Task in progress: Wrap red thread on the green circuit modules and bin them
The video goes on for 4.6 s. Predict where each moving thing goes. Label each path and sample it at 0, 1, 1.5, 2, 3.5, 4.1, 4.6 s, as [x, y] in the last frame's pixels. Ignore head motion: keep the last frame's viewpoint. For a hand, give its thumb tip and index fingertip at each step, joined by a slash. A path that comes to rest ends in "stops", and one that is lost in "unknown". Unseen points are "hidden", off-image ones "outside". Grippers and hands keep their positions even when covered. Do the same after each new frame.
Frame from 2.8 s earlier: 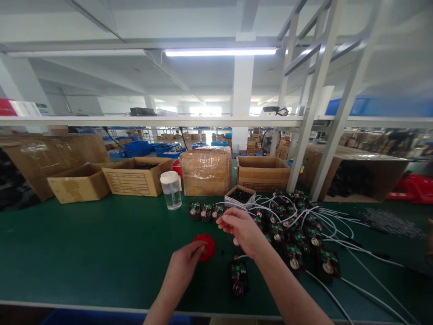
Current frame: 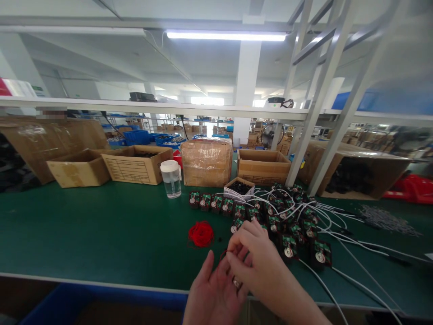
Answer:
red thread loop: [226, 259] [227, 303] [235, 293] [239, 303] [234, 263] [233, 264] [235, 259]
left hand: [217, 249]/[243, 247] [215, 251]/[242, 241] [230, 291]/[237, 271] [234, 303]/[233, 308] [226, 258]/[228, 265] [226, 262]/[227, 273] [230, 256]/[233, 266]
right hand: [235, 253]/[232, 258] [242, 279]/[237, 284] [250, 291]/[247, 298] [249, 299]/[247, 306] [241, 258]/[242, 264] [239, 258]/[241, 265] [240, 252]/[242, 259]

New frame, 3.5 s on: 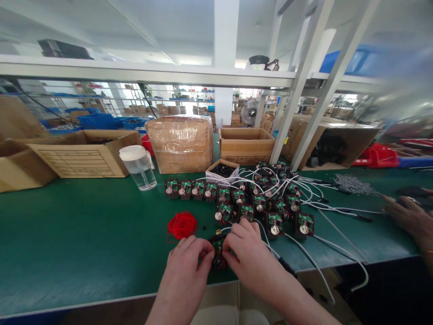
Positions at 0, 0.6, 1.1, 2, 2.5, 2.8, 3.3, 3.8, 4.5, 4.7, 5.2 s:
red thread loop: [218, 255] [216, 258] [219, 252] [217, 242] stops
left hand: [208, 251]/[212, 259] [208, 257]/[211, 268] [212, 250]/[216, 260] [210, 240]/[213, 244] [209, 240]/[213, 241] stops
right hand: [226, 249]/[227, 255] [223, 250]/[226, 257] [224, 244]/[227, 251] [223, 238]/[225, 245] [225, 237]/[225, 244] [226, 237]/[224, 243] [229, 240]/[223, 239] [226, 238]/[221, 241] [226, 237]/[225, 242] stops

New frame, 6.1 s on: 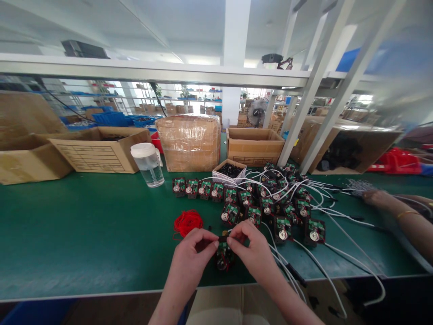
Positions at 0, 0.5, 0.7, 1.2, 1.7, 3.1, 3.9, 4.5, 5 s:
left hand: [217, 242]/[218, 243] [217, 242]/[218, 242] [217, 242]/[218, 242] [217, 241]/[218, 242] [216, 243]/[217, 242] [213, 267]/[217, 240] [218, 269]/[216, 241] [222, 265]/[217, 240] [225, 266]/[218, 240]
right hand: [231, 239]/[231, 241] [231, 237]/[232, 240] [231, 239]/[231, 241] [230, 240]/[231, 241] [231, 241]/[231, 241] [240, 265]/[230, 237] [241, 270]/[229, 238] [242, 269]/[230, 239] [237, 249]/[230, 239]

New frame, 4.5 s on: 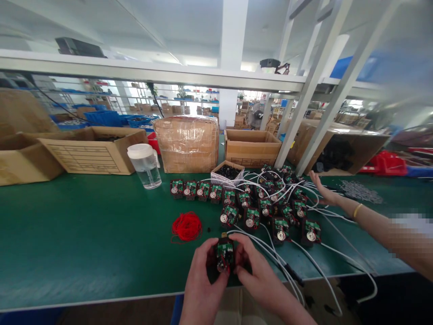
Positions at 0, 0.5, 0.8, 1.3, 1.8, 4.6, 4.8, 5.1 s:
small black plastic part: hidden hidden hidden hidden hidden hidden [228, 162] [230, 201]
left hand: [222, 267]/[216, 242] [224, 268]/[217, 242] [221, 271]/[213, 236] [217, 244]/[220, 240] [213, 257]/[218, 238] unknown
right hand: [241, 270]/[229, 241] [237, 251]/[229, 241] [234, 245]/[228, 238] [232, 242]/[228, 242] [241, 258]/[228, 241] [222, 172]/[225, 168] [224, 162]/[227, 161] [232, 199]/[229, 197]

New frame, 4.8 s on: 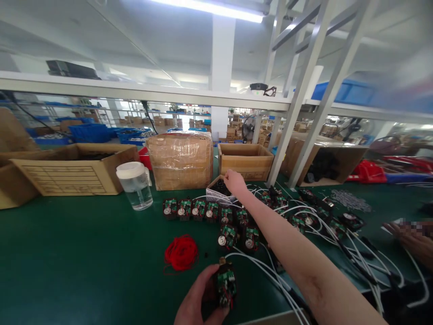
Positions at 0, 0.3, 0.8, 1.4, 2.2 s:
small black plastic part: [224, 177] [229, 221] [246, 273] [236, 289] [233, 290]
right hand: [220, 178]/[223, 176] [231, 219]/[228, 216] [253, 274]/[244, 267] [236, 295]/[235, 280] [237, 294]/[235, 303]

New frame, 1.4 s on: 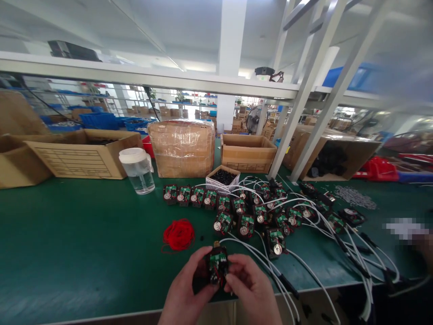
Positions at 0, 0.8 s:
right hand: [226, 276]/[226, 262] [227, 274]/[225, 282]

